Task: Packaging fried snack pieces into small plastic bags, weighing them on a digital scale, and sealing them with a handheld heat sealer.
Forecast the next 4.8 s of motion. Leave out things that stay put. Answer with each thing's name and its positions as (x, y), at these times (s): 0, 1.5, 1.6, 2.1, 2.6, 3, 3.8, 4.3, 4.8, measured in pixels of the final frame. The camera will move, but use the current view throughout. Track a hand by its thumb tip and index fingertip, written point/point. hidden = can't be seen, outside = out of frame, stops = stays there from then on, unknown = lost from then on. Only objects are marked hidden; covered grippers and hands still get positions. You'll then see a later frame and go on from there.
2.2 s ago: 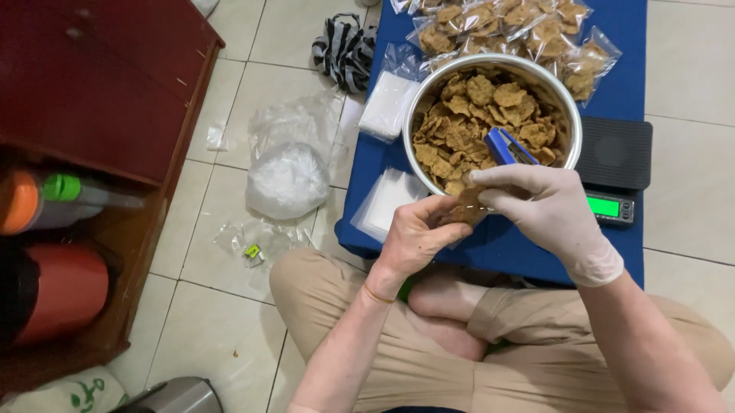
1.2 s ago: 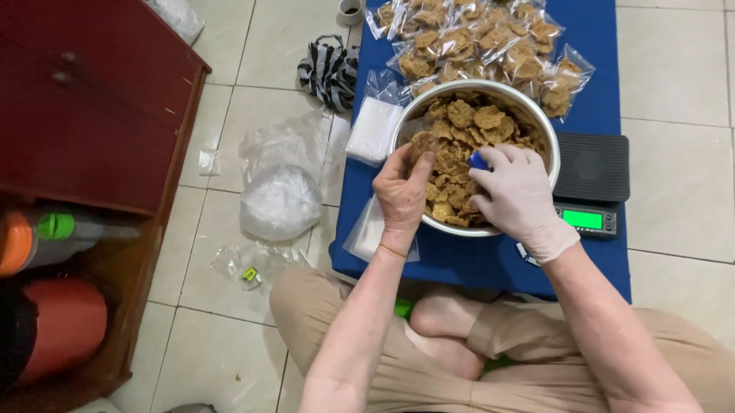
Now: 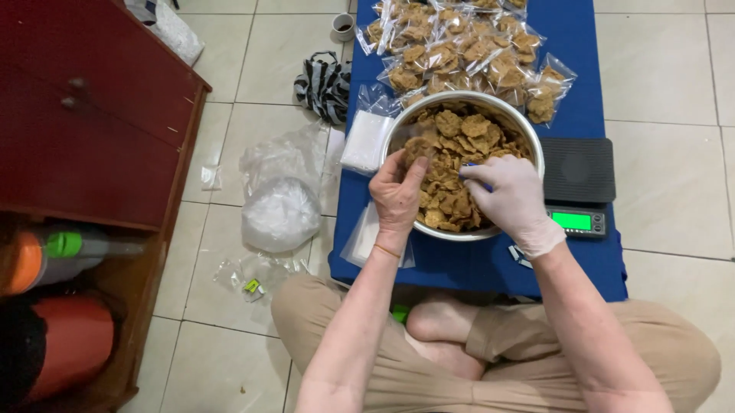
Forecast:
small clear plastic bag of fried snacks: (416, 147) (433, 155) (435, 159) (444, 162) (448, 166) (447, 173) stops
fried snack piece: hidden hidden (476, 170) (456, 147) (456, 158) hidden hidden hidden hidden
left hand: (427, 157)/(418, 150) (437, 163)/(427, 154) (442, 166)/(433, 157) (448, 174)/(440, 164) (454, 181)/(445, 164) (460, 189)/(450, 167) (462, 193)/(455, 166) (466, 193)/(458, 176) (462, 197)/(452, 157)
right hand: (471, 181)/(461, 176) (475, 190)/(473, 168) (481, 172)/(482, 152) (456, 145)/(455, 124) (460, 156)/(458, 140) (464, 167)/(454, 155) (468, 170)/(465, 152) (462, 171)/(456, 159) (468, 175)/(458, 152)

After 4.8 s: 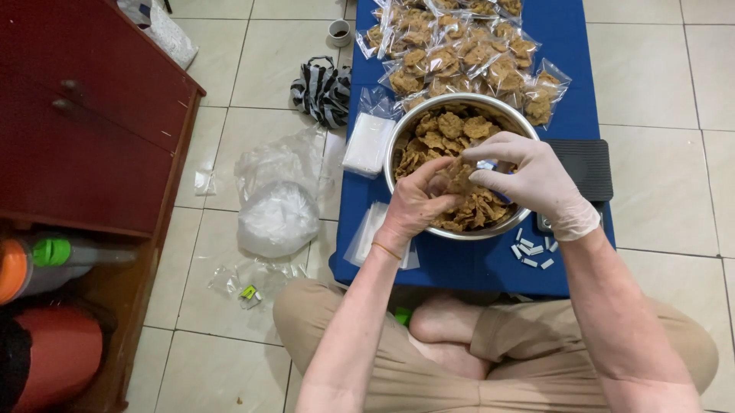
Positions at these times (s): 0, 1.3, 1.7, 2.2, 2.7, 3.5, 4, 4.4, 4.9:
small clear plastic bag of fried snacks: (455, 179) (455, 191) (572, 153) (585, 167) (592, 167) (592, 167) (594, 169) (619, 152) (470, 188)
left hand: (467, 199)/(457, 161) (474, 207)/(467, 186) (466, 193)/(460, 170) (469, 191)/(465, 172) (473, 188)/(469, 170) (475, 187)/(471, 172) (479, 188)/(468, 174) (469, 186)/(459, 171) (489, 209)/(476, 160)
right hand: (474, 178)/(465, 156) (471, 196)/(469, 183) (615, 156)/(625, 143) (626, 172)/(627, 163) (673, 176)/(661, 183) (684, 175)/(672, 176) (627, 184)/(634, 178) (649, 161)/(652, 150) (502, 167)/(498, 181)

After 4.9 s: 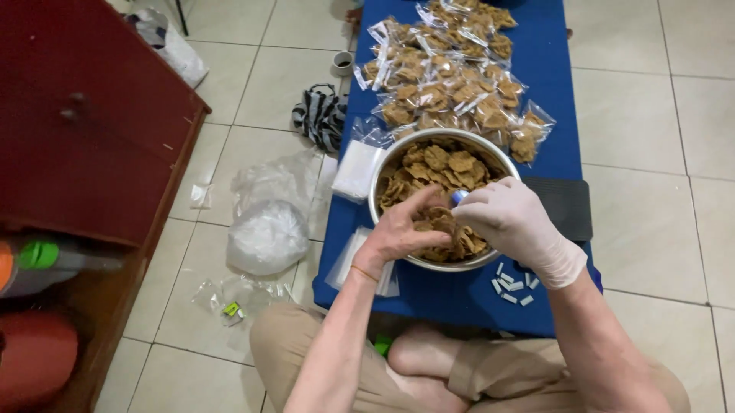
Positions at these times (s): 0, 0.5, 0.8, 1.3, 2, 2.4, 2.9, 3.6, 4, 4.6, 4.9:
left hand: (454, 243)/(445, 196) (451, 224)/(441, 205) (450, 217)/(446, 195) (436, 205)/(438, 197) (447, 211)/(439, 208) (446, 211)/(441, 208) (442, 203)/(444, 202) (429, 208)/(435, 204) (428, 210)/(435, 207) (433, 214)/(435, 207) (434, 209)/(433, 195)
right hand: (462, 206)/(458, 219) (450, 207)/(451, 183) (449, 207)/(457, 201) (442, 209)/(452, 203) (446, 205)/(454, 200) (459, 207)/(456, 191) (451, 212)/(452, 197) (463, 216)/(462, 205) (465, 219)/(463, 208) (456, 217)/(457, 205) (456, 213)/(455, 194)

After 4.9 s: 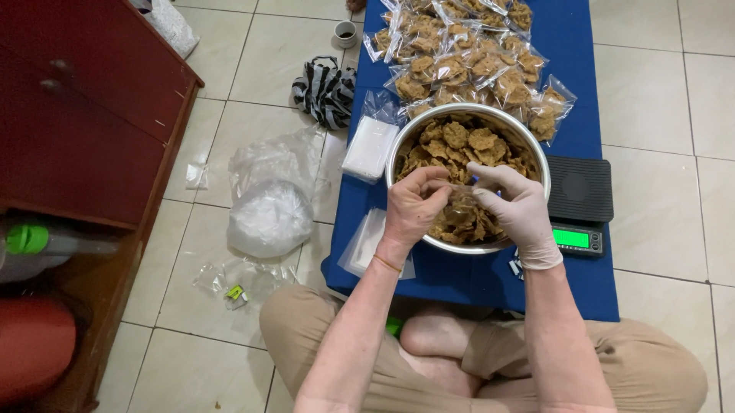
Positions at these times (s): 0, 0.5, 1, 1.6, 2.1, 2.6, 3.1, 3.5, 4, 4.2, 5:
blue handheld heat sealer: (480, 179) (480, 179) (480, 179) (480, 179) (480, 179) (480, 179) (480, 179) (480, 179) (480, 179) (480, 179) (495, 185)
left hand: (449, 188)/(448, 173) (447, 183)/(449, 179) (440, 188)/(450, 187) (438, 192)/(449, 191) (436, 196)/(451, 190) (439, 196)/(450, 191) (452, 191)/(456, 182) (456, 194)/(457, 189) (455, 194)/(457, 192) (451, 192)/(455, 190) (449, 190)/(451, 188)
right hand: (471, 192)/(471, 172) (472, 187)/(467, 176) (473, 192)/(472, 187) (467, 196)/(473, 184) (469, 193)/(478, 182) (469, 195)/(476, 185) (467, 195)/(471, 188) (469, 196)/(470, 187) (469, 194)/(471, 182) (520, 168)/(519, 153) (495, 202)/(499, 179)

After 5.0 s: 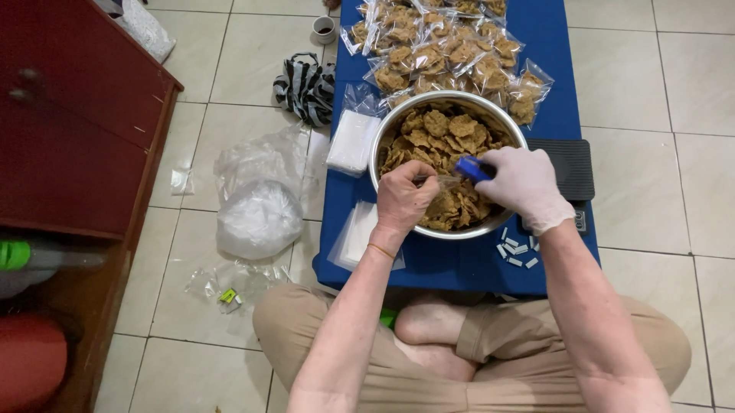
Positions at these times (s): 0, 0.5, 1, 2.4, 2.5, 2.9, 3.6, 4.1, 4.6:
blue handheld heat sealer: (475, 171) (486, 148) (474, 156) (477, 157) (479, 155) (479, 159) (473, 161) (474, 161) (499, 144)
right hand: (482, 190)/(484, 167) (483, 161)/(480, 132) (463, 178)/(466, 141) (464, 174)/(469, 147) (464, 174)/(469, 146) (463, 175)/(468, 144) (460, 179)/(464, 147) (461, 180)/(465, 149) (473, 159)/(498, 118)

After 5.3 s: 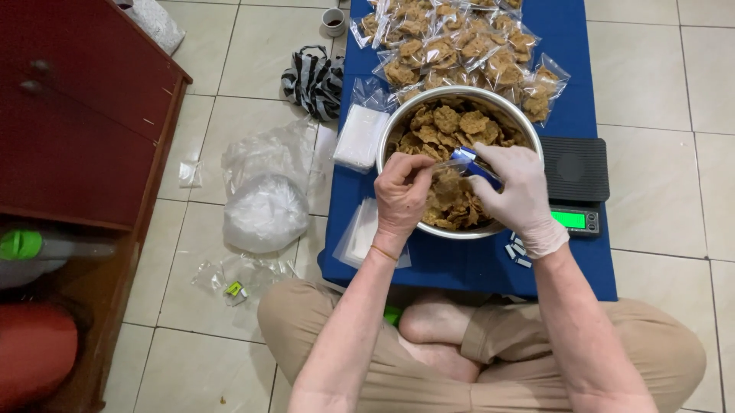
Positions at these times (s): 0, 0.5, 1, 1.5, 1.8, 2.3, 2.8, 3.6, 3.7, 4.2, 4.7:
small clear plastic bag of fried snacks: (446, 187) (450, 183) (518, 140) (607, 80) (566, 77) (526, 62) (515, 47) (530, 53) stops
left hand: (429, 164)/(435, 162) (428, 164)/(431, 164) (432, 170)/(433, 141) (443, 168)/(448, 161) (439, 166)/(447, 161) (437, 161)/(446, 156) (437, 162)/(446, 156) (435, 165)/(443, 160) (435, 168)/(443, 162) (422, 170)/(430, 162) (371, 229)/(347, 214)
right hand: (468, 180)/(475, 144) (452, 198)/(462, 156) (504, 155)/(523, 123) (617, 95)/(629, 73) (572, 78)/(591, 62) (525, 83)/(542, 48) (497, 80)/(497, 53) (492, 111)/(486, 89) (478, 151)/(468, 128) (450, 200)/(454, 179) (457, 194)/(458, 181)

